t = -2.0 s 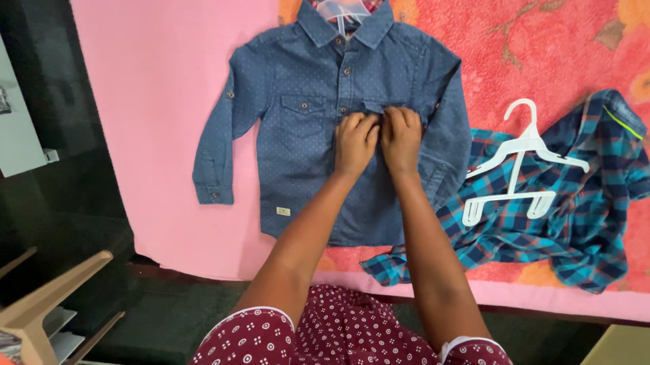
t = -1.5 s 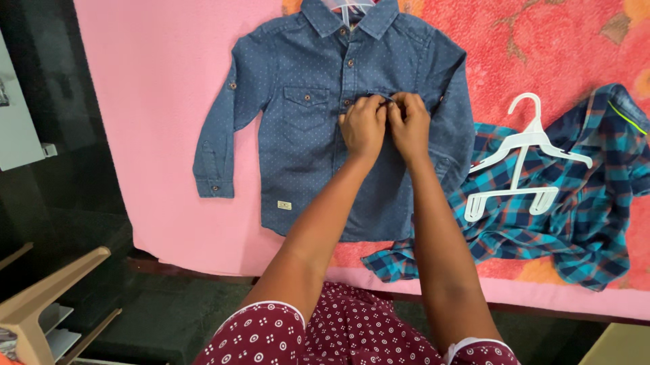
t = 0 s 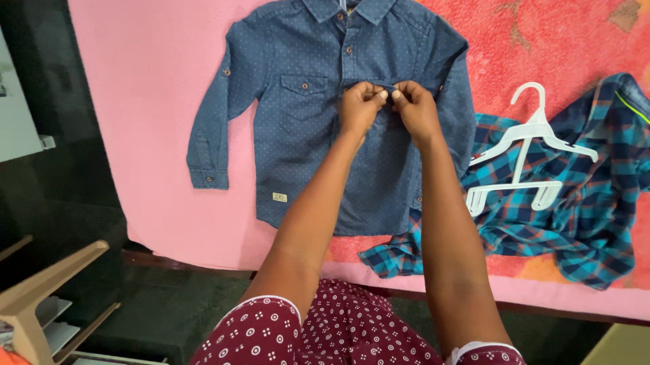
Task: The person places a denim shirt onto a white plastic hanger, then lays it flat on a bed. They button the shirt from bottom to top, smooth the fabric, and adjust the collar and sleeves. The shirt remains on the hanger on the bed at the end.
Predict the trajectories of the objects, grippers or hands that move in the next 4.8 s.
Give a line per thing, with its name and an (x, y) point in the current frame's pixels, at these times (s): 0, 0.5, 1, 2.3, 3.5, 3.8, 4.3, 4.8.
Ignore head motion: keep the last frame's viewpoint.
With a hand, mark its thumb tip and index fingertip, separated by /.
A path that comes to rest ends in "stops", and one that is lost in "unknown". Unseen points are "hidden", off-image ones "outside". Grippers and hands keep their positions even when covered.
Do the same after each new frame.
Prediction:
left hand: (384, 94)/(383, 93) (380, 92)/(381, 89) (381, 92)/(381, 90) (383, 87)/(374, 97) (381, 93)/(381, 84) (381, 94)/(381, 84) (383, 101)/(383, 92) (366, 103)/(372, 91)
right hand: (394, 92)/(391, 93) (384, 98)/(389, 91) (386, 99)/(390, 95) (392, 92)/(390, 93) (391, 93)/(388, 96) (389, 91)/(389, 93) (394, 95)/(398, 93) (422, 113)/(424, 99)

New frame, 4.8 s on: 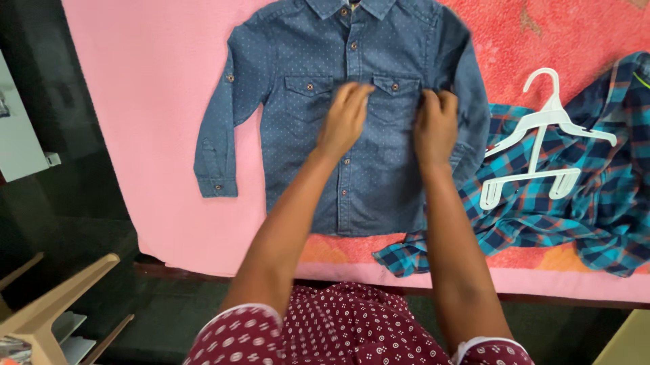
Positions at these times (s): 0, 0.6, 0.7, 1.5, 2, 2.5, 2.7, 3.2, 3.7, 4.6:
blue dotted denim shirt on a translucent hanger: (350, 112) (355, 118) (359, 122) (357, 119) (353, 126) (349, 111) (355, 110) (345, 123) (347, 117) (349, 96)
left hand: (368, 97)/(373, 85) (274, 188)/(244, 165) (321, 198)/(298, 171) (383, 239)/(408, 224) (383, 228)/(408, 215) (381, 222)/(403, 211) (364, 229)/(368, 213) (326, 236)/(315, 206) (319, 140)/(286, 110) (323, 125)/(295, 95)
right hand: (426, 104)/(426, 89) (421, 157)/(453, 138) (381, 176)/(408, 153) (371, 185)/(362, 161) (420, 118)/(403, 97) (401, 136)/(396, 106) (367, 198)/(377, 173) (361, 216)/(385, 196) (376, 137)/(402, 114) (384, 123)/(410, 100)

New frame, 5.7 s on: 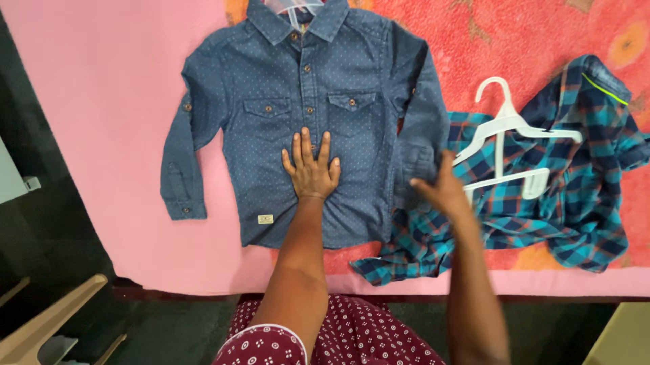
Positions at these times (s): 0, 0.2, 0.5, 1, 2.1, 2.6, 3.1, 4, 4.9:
blue dotted denim shirt on a translucent hanger: (311, 131) (308, 131) (310, 132) (309, 134) (314, 124) (314, 114) (310, 126) (298, 145) (291, 140)
white plastic hanger with clips: (503, 128) (503, 128) (503, 128) (548, 152) (560, 154) stops
teal plaid shirt: (528, 193) (528, 193) (528, 193) (540, 203) (550, 194) stops
left hand: (336, 158)/(327, 134) (335, 159)/(325, 135) (335, 158)/(326, 135) (335, 158)/(325, 134) (365, 96)/(371, 74) outside (416, 74)/(403, 21) (244, 121)/(212, 92) (91, 190)/(88, 174)
right hand: (416, 181)/(446, 150) (445, 178)/(474, 142) (587, 103)/(595, 78) (486, 134)/(504, 114) (515, 28)/(558, 0) (517, 28)/(556, 4) (491, 34)/outside (266, 122)/(266, 87) (253, 129)/(254, 101)

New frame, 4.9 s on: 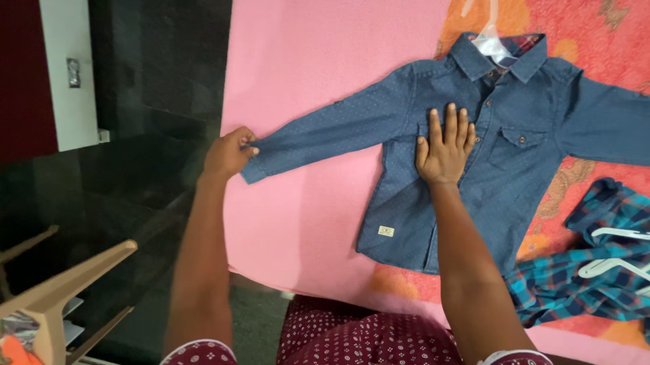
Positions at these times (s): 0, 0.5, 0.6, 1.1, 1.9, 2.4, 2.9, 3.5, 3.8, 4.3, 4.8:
blue dotted denim shirt on a translucent hanger: (469, 158) (471, 162) (473, 163) (480, 162) (489, 160) (489, 167) (493, 184) (490, 201) (486, 186) (490, 185) (532, 245)
left hand: (253, 152)/(253, 136) (430, 123)/(440, 91) (428, 128)/(441, 99) (445, 177)/(444, 149) (444, 198)/(432, 164) (391, 244)/(388, 224) (388, 263)/(387, 250) (459, 138)/(460, 123) (467, 99)/(462, 69) (482, 105)/(487, 85) (567, 194)/(570, 162)
right hand: (421, 137)/(434, 112) (422, 141)/(447, 115) (424, 139)/(450, 114) (447, 171)/(470, 148) (523, 191)/(558, 173) (512, 269)/(543, 258) (534, 292)/(548, 276) (559, 160)/(571, 151) (559, 77)/(572, 68) (545, 72)/(554, 73) outside

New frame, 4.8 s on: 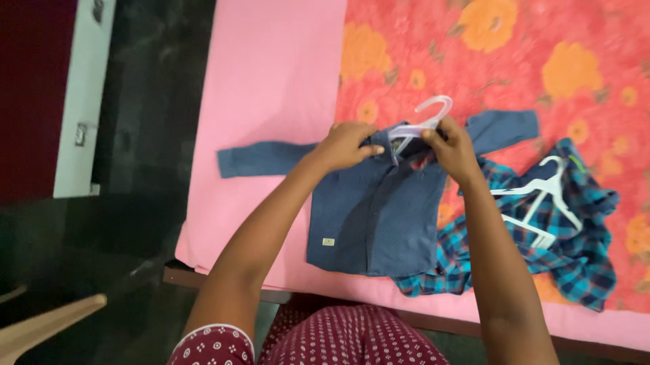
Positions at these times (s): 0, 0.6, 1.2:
blue dotted denim shirt on a translucent hanger: (380, 198) (546, 266) outside
left hand: (381, 152)/(379, 134) (519, 192)/(535, 112) unknown
right hand: (426, 132)/(424, 129) outside unknown

